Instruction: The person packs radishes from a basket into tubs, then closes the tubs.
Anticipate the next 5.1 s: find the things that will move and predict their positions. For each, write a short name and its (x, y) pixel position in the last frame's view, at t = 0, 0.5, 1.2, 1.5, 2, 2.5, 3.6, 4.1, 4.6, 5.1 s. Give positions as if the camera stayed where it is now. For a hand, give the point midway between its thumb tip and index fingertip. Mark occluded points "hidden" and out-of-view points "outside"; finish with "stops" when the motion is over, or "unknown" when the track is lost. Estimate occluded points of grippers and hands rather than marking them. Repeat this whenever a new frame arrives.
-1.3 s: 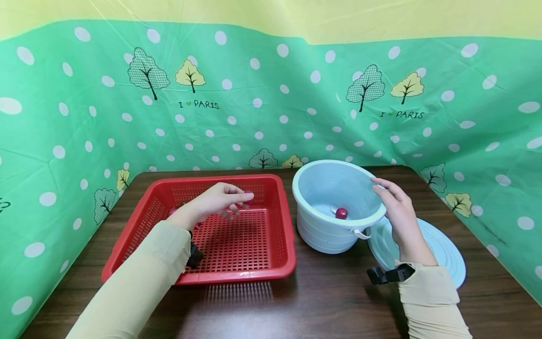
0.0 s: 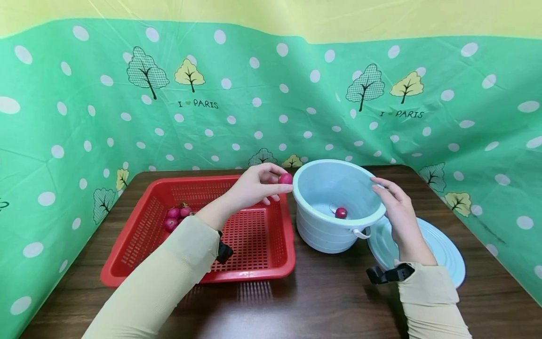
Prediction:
red radish: (285, 180) (302, 177) (321, 185) (324, 182) (327, 181) (324, 184) (324, 184) (332, 213) (332, 213) hidden
left hand: (298, 182) (314, 179) (334, 187) (337, 184) (341, 183) (338, 186) (336, 186) (336, 187) (324, 174) (291, 171)

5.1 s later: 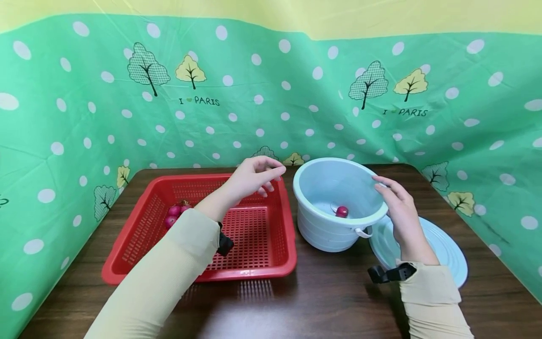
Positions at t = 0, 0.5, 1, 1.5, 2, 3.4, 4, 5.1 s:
left hand: (293, 170) (268, 174) (251, 179) (246, 184) (233, 188) (227, 203) (226, 208) (210, 209)

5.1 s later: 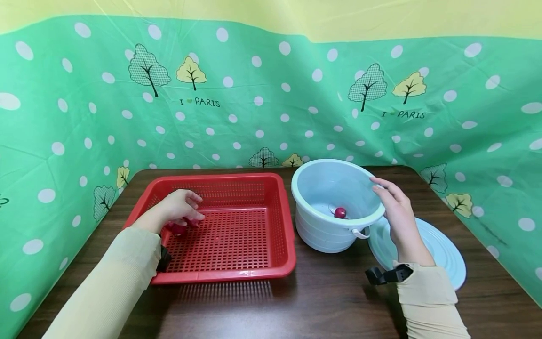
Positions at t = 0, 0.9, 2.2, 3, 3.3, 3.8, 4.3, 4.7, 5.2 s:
red radish with thin root: (194, 221) (194, 219) (200, 224) (211, 219) (215, 217) (223, 214) (230, 216) (237, 211) (250, 208)
left hand: (210, 209) (204, 218) (210, 229) (223, 224) (227, 222) (236, 218) (242, 219) (250, 215) (263, 213)

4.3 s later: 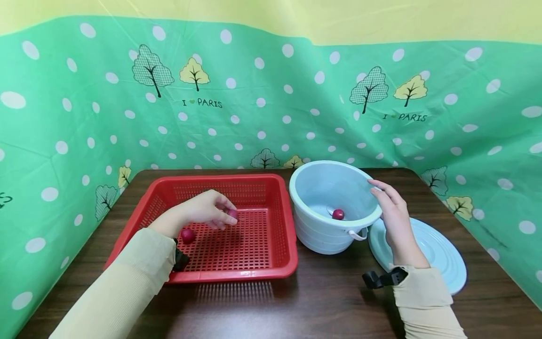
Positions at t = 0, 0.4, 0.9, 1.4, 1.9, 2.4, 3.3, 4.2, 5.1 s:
red radish with thin root: (232, 216) (240, 211) (252, 208) (262, 209) (271, 211) (280, 214) (287, 218) (288, 219) (293, 212)
left hand: (244, 219) (252, 216) (265, 213) (274, 213) (284, 216) (292, 219) (300, 222) (302, 223) (307, 217)

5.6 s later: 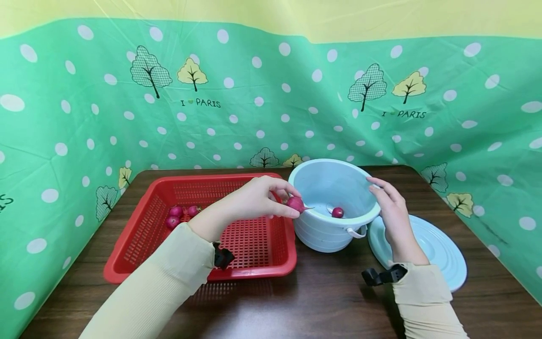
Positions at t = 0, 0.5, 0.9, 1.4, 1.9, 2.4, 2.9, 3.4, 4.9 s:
red radish with thin root: (296, 204) (299, 200) (301, 197) (306, 194) (312, 193) (316, 189) (317, 191) hidden hidden
left hand: (308, 208) (312, 203) (314, 199) (319, 195) (324, 194) (328, 190) (329, 192) (326, 189) (246, 187)

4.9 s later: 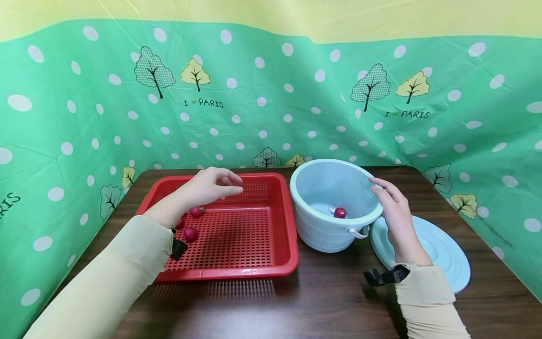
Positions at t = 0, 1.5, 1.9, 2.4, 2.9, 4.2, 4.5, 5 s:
red radish with green stem: (196, 211) (196, 211) (196, 211) (196, 210) (199, 211) (229, 196) (237, 196) (252, 194)
left hand: (248, 187) (207, 201) (205, 208) (206, 211) (208, 216) (240, 200) (248, 198) (263, 197)

